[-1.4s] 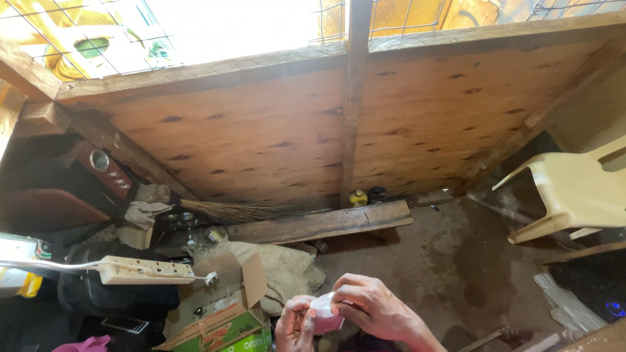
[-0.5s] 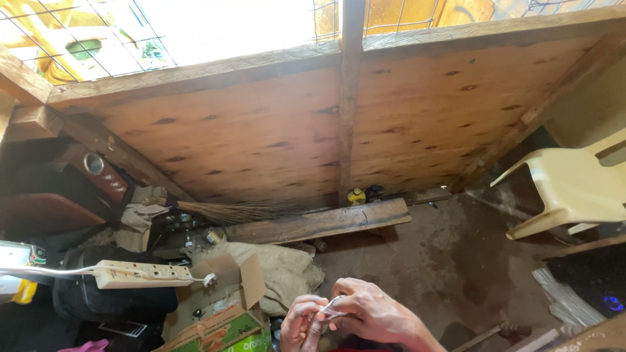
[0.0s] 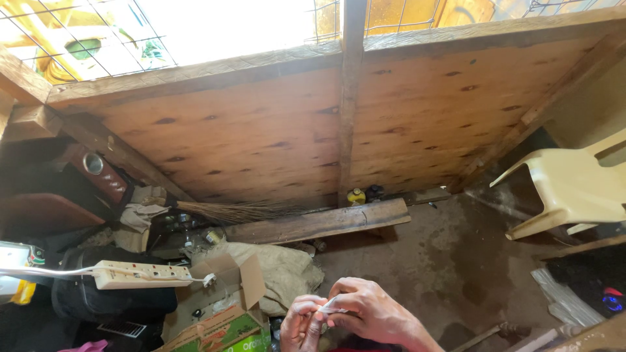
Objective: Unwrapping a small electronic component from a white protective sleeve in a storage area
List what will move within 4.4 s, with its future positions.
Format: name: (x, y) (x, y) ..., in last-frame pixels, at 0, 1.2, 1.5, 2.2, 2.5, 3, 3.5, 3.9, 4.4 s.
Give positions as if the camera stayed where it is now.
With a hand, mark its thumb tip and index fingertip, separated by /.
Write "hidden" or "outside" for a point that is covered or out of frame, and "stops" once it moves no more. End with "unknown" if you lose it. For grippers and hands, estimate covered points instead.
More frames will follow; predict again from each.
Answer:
white protective sleeve with pink component inside: (328, 309) (322, 312) stops
left hand: (319, 314)/(321, 311) (313, 313)/(315, 313) (319, 318)/(318, 312) (309, 318)/(306, 314) (315, 320)/(315, 315) (307, 316)/(307, 311) (313, 317)/(311, 313) (310, 313)/(310, 312) (315, 316)/(314, 315)
right hand: (325, 320)/(321, 315) (321, 313)/(331, 311) (322, 317)/(334, 315) (327, 313)/(332, 311) (323, 316)/(330, 316) (325, 309)/(331, 307) (325, 311)/(331, 309) (329, 303)/(337, 305) (322, 312)/(329, 310)

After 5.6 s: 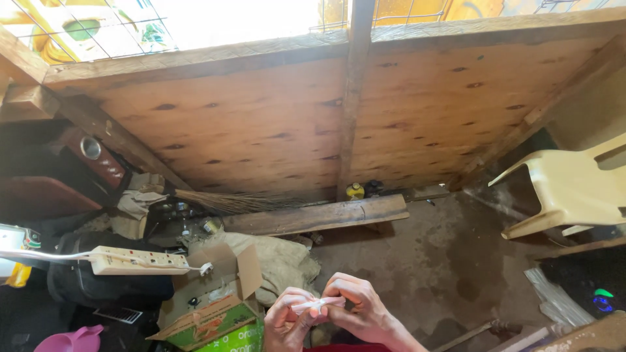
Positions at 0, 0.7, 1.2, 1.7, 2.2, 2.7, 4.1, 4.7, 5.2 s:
white protective sleeve with pink component inside: (319, 306) (322, 303) (322, 300) (320, 295) (322, 296) (322, 296) (309, 306) (283, 334) (279, 341)
left hand: (316, 310)/(313, 309) (320, 305)/(319, 304) (316, 304)/(318, 301) (313, 300)/(315, 297) (315, 299)/(318, 296) (317, 300)/(319, 299) (308, 311)/(312, 307) (271, 341)/(273, 338) (269, 349)/(269, 345)
right hand: (322, 306)/(326, 306) (323, 302)/(331, 303) (322, 299)/(332, 300) (321, 298)/(326, 293) (322, 299)/(326, 294) (323, 299)/(328, 297) (314, 303)/(322, 307) (285, 333)/(292, 329) (284, 342)/(293, 338)

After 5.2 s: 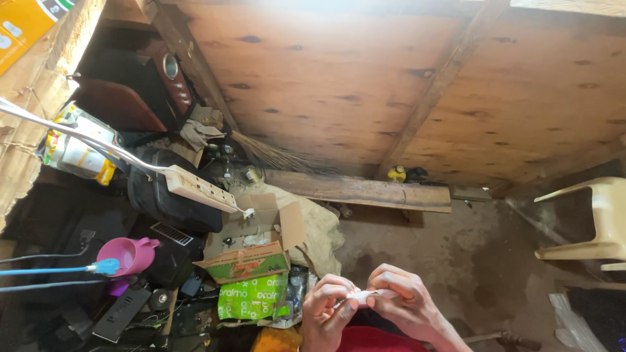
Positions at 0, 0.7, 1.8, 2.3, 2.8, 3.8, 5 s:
white protective sleeve with pink component inside: (362, 296) (368, 295) (370, 288) (375, 290) (380, 290) (384, 287) (394, 287)
left hand: (355, 301)/(350, 298) (361, 298)/(357, 295) (365, 288)/(361, 287) (378, 293)/(374, 292) (377, 293)/(372, 292) (375, 289)/(369, 286) (380, 290)/(375, 289)
right hand: (368, 298)/(371, 297) (368, 298)/(372, 297) (387, 284)/(389, 285) (380, 292)/(380, 289) (380, 294)/(381, 291) (383, 287)/(389, 287) (393, 291)/(394, 288)

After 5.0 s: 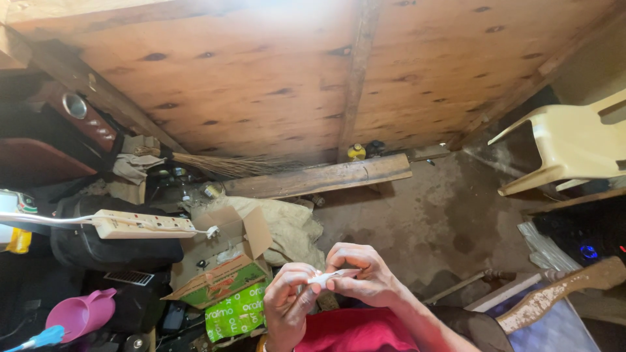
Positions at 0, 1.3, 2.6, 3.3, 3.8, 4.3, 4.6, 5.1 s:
white protective sleeve with pink component inside: (331, 278) (331, 280) (322, 279) (320, 273) (319, 275) (315, 275) stops
left hand: (317, 285)/(314, 284) (320, 287)/(315, 284) (310, 275)/(317, 263) (317, 275)/(321, 257) (319, 277)/(325, 268) (317, 276)/(321, 261) (316, 278)/(320, 268) (312, 277)/(310, 284)
right hand: (326, 283)/(333, 278) (336, 279)/(340, 276) (328, 267)/(324, 260) (336, 260)/(337, 223) (328, 259)/(325, 243) (326, 259)/(320, 251) (322, 260)/(323, 257) (318, 265)/(317, 265)

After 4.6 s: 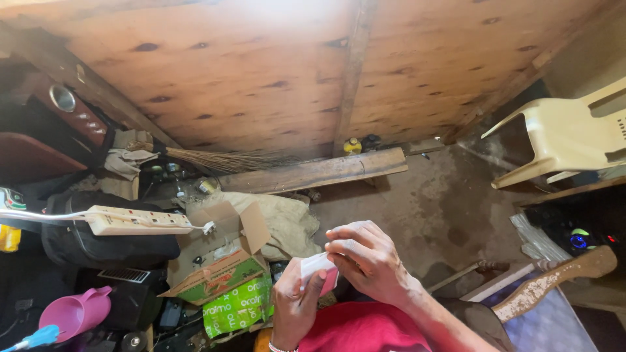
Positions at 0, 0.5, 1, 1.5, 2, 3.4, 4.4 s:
white protective sleeve with pink component inside: (321, 271) (318, 267) (318, 267) (324, 257) (324, 253) (326, 265) (318, 269)
left hand: (322, 272)/(325, 262) (317, 271)/(315, 278) (320, 269)/(318, 277) (312, 271)/(314, 260) (316, 269)/(325, 250) (320, 271)/(324, 248) (323, 272)/(327, 283)
right hand: (329, 254)/(330, 250) (326, 259)/(324, 259) (326, 257)/(326, 257) (332, 256)/(331, 271) (337, 250)/(337, 266) (334, 263)/(337, 278) (326, 276)/(342, 283)

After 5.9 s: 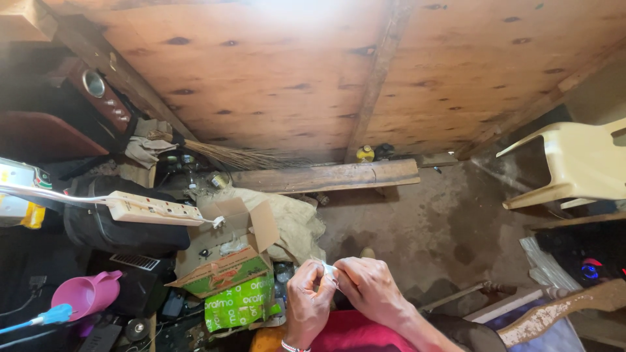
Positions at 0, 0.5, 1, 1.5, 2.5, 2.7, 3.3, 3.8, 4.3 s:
white protective sleeve with pink component inside: (330, 275) (324, 266) (326, 262) (324, 265) (325, 273) (330, 271) (339, 274) (332, 275) (327, 270)
left hand: (331, 271)/(322, 288) (337, 274)/(324, 286) (330, 275)/(333, 288) (327, 277)/(326, 289) (324, 282)/(321, 285) (329, 282)/(326, 287) (304, 299)/(315, 283) (312, 287)/(320, 272) (293, 275)/(290, 281)
right hand: (336, 273)/(339, 276) (330, 276)/(337, 276) (337, 275)/(339, 275) (333, 274)/(337, 274) (337, 281)/(342, 281) (333, 280)/(334, 279) (353, 277)/(350, 272) (349, 279)/(341, 270) (352, 268)/(345, 262)

